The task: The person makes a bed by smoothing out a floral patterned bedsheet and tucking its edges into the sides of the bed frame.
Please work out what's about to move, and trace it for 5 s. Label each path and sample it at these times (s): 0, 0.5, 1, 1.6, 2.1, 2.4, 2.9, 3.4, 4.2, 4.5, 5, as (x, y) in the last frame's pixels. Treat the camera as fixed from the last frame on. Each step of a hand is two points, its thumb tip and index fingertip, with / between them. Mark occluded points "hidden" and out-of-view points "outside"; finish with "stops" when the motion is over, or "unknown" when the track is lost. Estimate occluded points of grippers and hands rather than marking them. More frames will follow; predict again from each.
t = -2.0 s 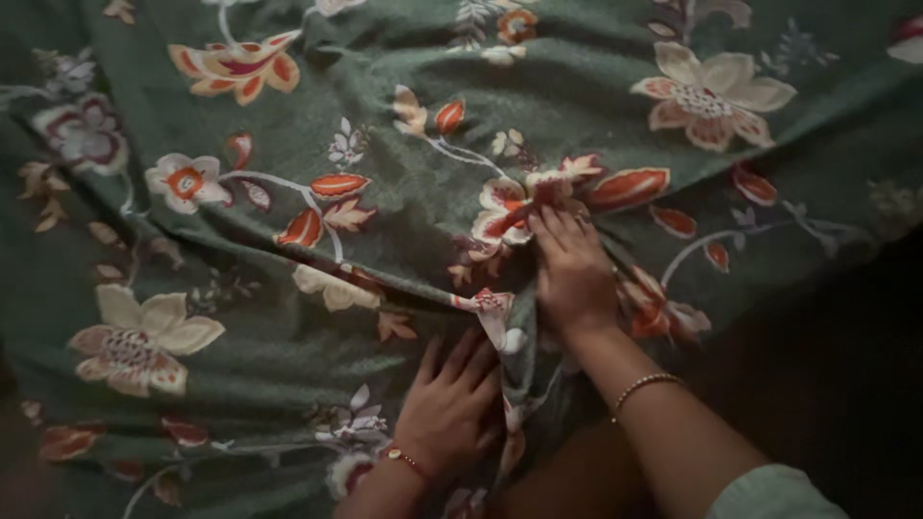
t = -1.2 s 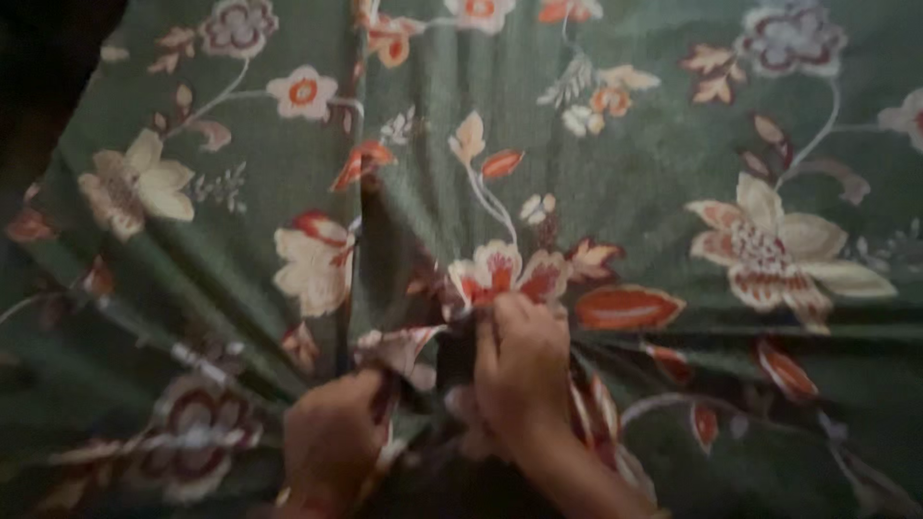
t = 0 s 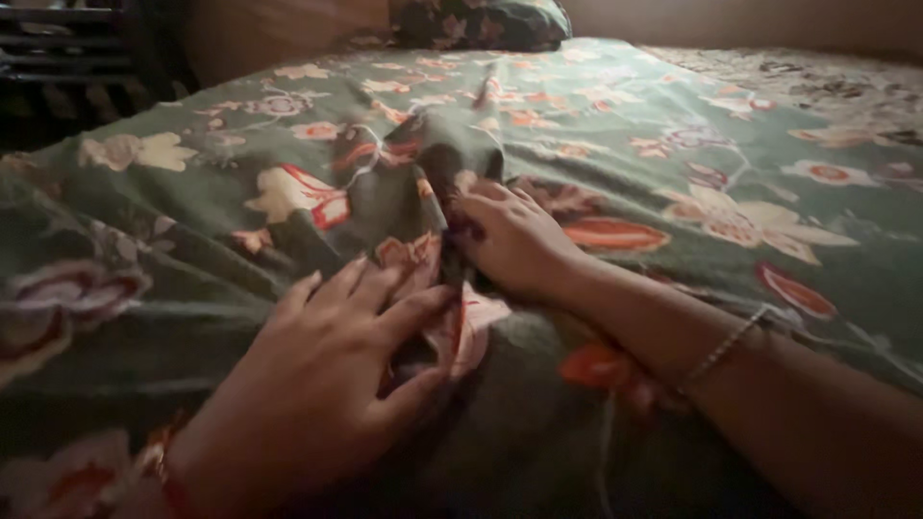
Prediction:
green floral bedsheet: (447, 166) (471, 221) (522, 180) (458, 346) (475, 395) (590, 370) (562, 357) (404, 282) (427, 356) (431, 399) (473, 409)
left hand: (440, 368)/(439, 284) (479, 436)/(457, 404) (482, 146)/(451, 155) (527, 458)/(468, 374) (495, 506)/(487, 416) (497, 460)/(475, 367) (701, 416)/(628, 361) (391, 387)/(389, 374) outside outside outside
right hand: (458, 239)/(459, 215) (426, 292)/(459, 234) (521, 236)/(515, 224) (591, 482)/(573, 386) outside/(574, 453) outside/(653, 458) outside/(653, 464) (411, 456)/(420, 377) outside/(456, 420) outside/(461, 452) (649, 464)/(662, 414)

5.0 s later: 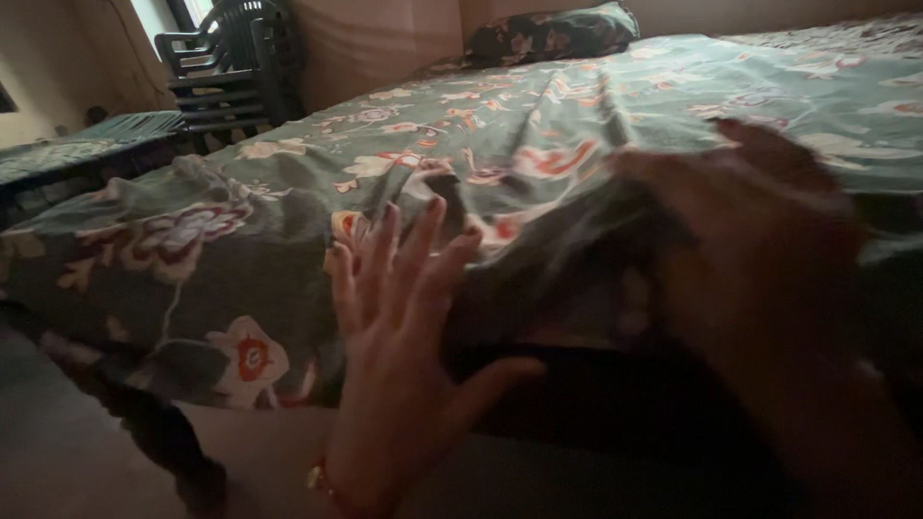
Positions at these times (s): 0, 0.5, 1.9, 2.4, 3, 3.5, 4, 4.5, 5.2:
green floral bedsheet: (483, 166) (487, 177) (709, 200) (903, 170) outside outside outside outside outside
left hand: (526, 353)/(462, 241) (452, 311)/(464, 256) outside (800, 373)/(848, 332) outside outside outside outside outside
right hand: (627, 228)/(627, 171) (529, 302)/(507, 226) outside outside outside outside outside outside unknown

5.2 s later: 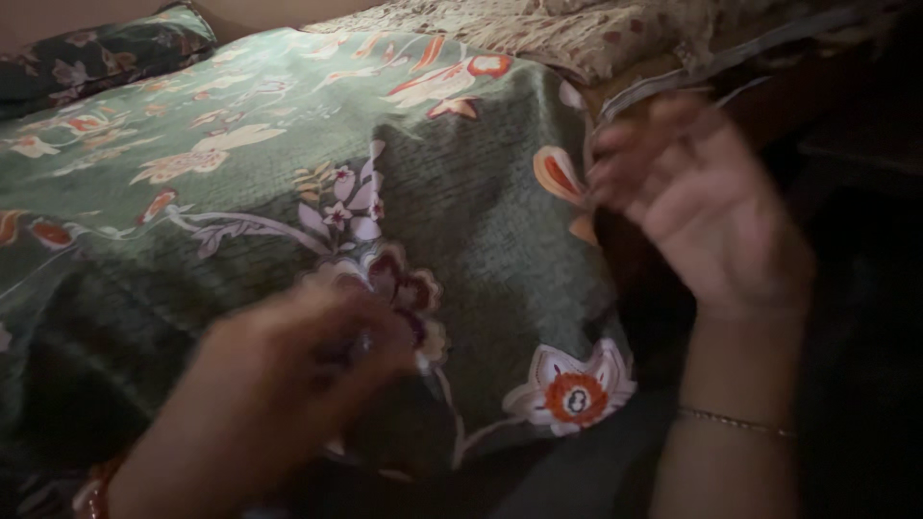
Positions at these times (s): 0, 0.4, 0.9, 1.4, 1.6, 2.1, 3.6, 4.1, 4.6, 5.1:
green floral bedsheet: (260, 202) (303, 174) (326, 172) (335, 163) (338, 168) (306, 168) (125, 202) (156, 187) (171, 179) (189, 163)
left hand: (407, 362)/(410, 326) (323, 198)/(296, 183) (286, 205)/(262, 187) (462, 247)/(458, 173) (478, 276)/(484, 215) (460, 184)/(447, 119) (452, 268)/(410, 164) (486, 289)/(481, 228) (455, 259)/(451, 186) (458, 280)/(472, 247)
right hand: (759, 221)/(661, 128) (600, 144)/(622, 131) (590, 140)/(606, 157) (617, 128)/(616, 150) (621, 125)/(618, 140) (513, 115)/(569, 66) (528, 138)/(593, 98) (601, 153)/(616, 151) (658, 128)/(659, 128) (451, 168)/(512, 81)

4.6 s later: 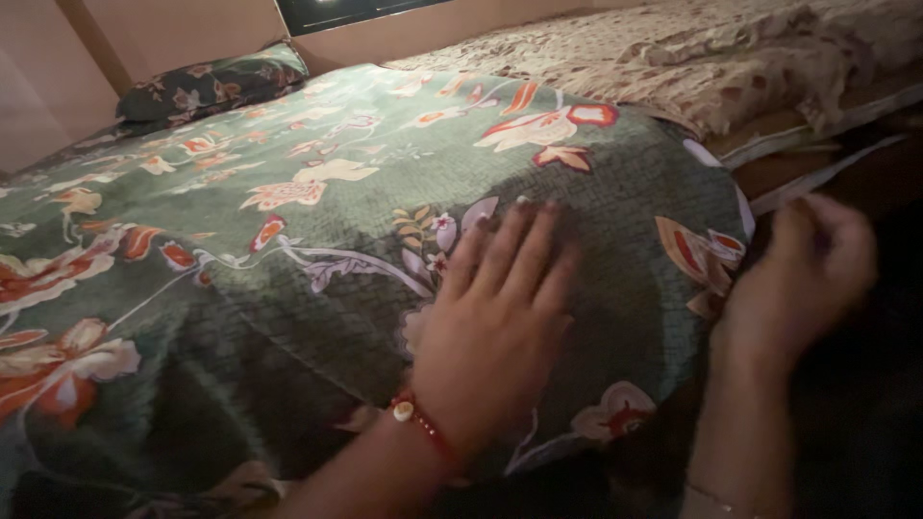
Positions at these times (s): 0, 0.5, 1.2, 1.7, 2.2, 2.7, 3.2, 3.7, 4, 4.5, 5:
green floral bedsheet: (310, 231) (336, 221) (397, 156) (379, 193) (377, 198) (385, 206) (354, 209) (372, 202) (316, 197) (320, 187) (325, 184)
left hand: (561, 324)/(565, 249) (576, 354)/(593, 320) (558, 283)/(640, 158) (560, 215)/(563, 176) (592, 256)/(580, 210) (565, 204)/(553, 195) (564, 198)/(552, 183) (554, 202)/(550, 185) (552, 208)/(547, 191) (579, 321)/(586, 232) (595, 268)/(604, 242)
right hand: (791, 198)/(792, 198) (558, 226)/(633, 143) (572, 219)/(640, 136) (598, 203)/(629, 147) (689, 208)/(713, 178) (707, 203)/(711, 187) (632, 222)/(662, 156) (596, 291)/(644, 178) (696, 218)/(646, 155) (661, 295)/(668, 269) (662, 266)/(668, 245)

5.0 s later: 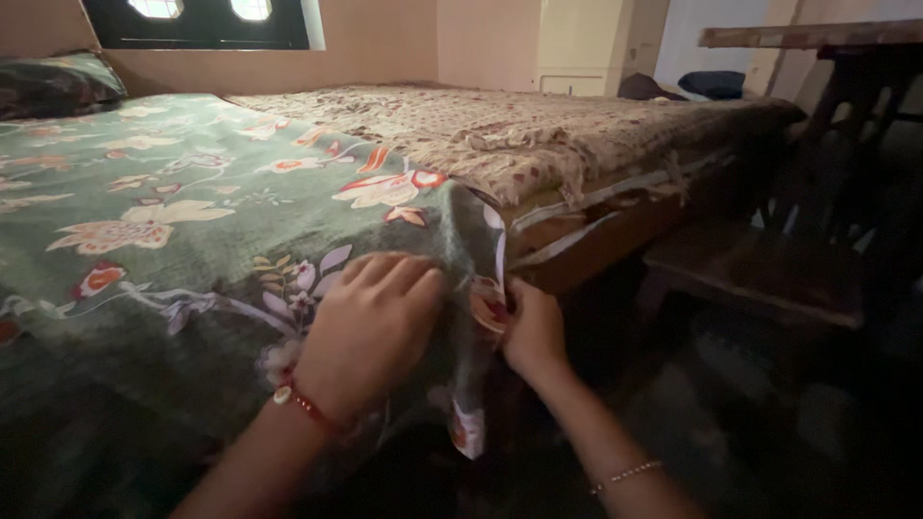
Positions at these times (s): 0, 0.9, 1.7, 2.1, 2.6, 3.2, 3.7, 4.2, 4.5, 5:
green floral bedsheet: (209, 238) (244, 247) (243, 252) (241, 247) (212, 250) (201, 275) (194, 276) (251, 266) (306, 274) (270, 271)
left hand: (432, 302)/(438, 283) (451, 323)/(439, 314) (459, 302)/(453, 295) (462, 328)/(447, 315) (454, 351)/(455, 330) (455, 372)/(454, 336) (443, 363)/(452, 346) (446, 369)/(446, 349) (440, 344)/(438, 340) (432, 327)/(420, 325)
right hand: (486, 301)/(490, 285) (557, 270)/(545, 256) (519, 307)/(493, 311) (582, 272)/(546, 268) (480, 305)/(472, 285) (473, 295)/(460, 278) (491, 265)/(478, 264) (505, 296)/(501, 285) (474, 317)/(479, 295) (552, 259)/(522, 254)

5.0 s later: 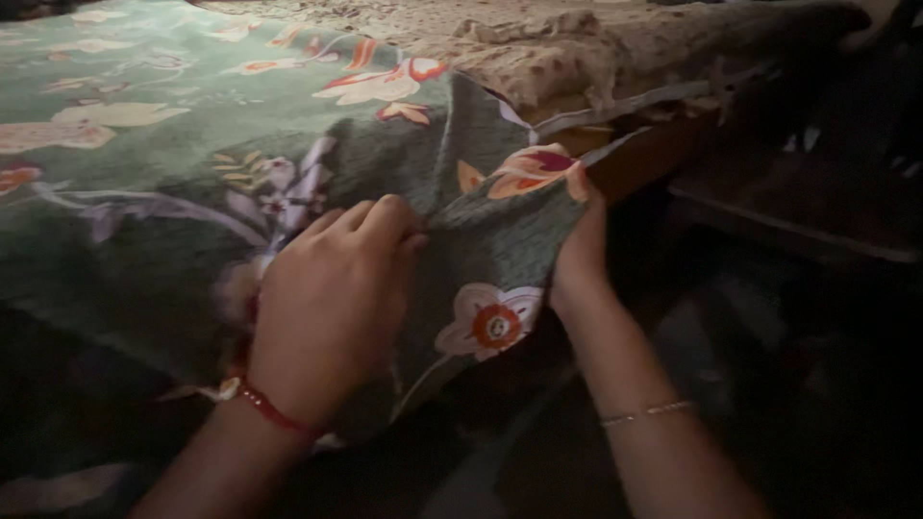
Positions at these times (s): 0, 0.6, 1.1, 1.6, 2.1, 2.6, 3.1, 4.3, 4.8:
green floral bedsheet: (202, 166) (180, 174) (174, 172) (180, 178) (191, 183) stops
left hand: (419, 241)/(403, 237) (400, 269)/(412, 247) (407, 218)/(390, 220) (480, 316)/(475, 226) (414, 281)/(422, 267) (435, 292)/(428, 282) (434, 251)/(417, 167) (381, 237)/(345, 166) (377, 239)/(341, 161)
right hand: (572, 165)/(534, 161) (599, 139)/(545, 144) (430, 235)/(443, 184) (514, 208)/(533, 196) (706, 125)/(701, 101) (561, 247)/(540, 196) (539, 191)/(541, 174) (534, 217)/(514, 221) (742, 123)/(702, 95)

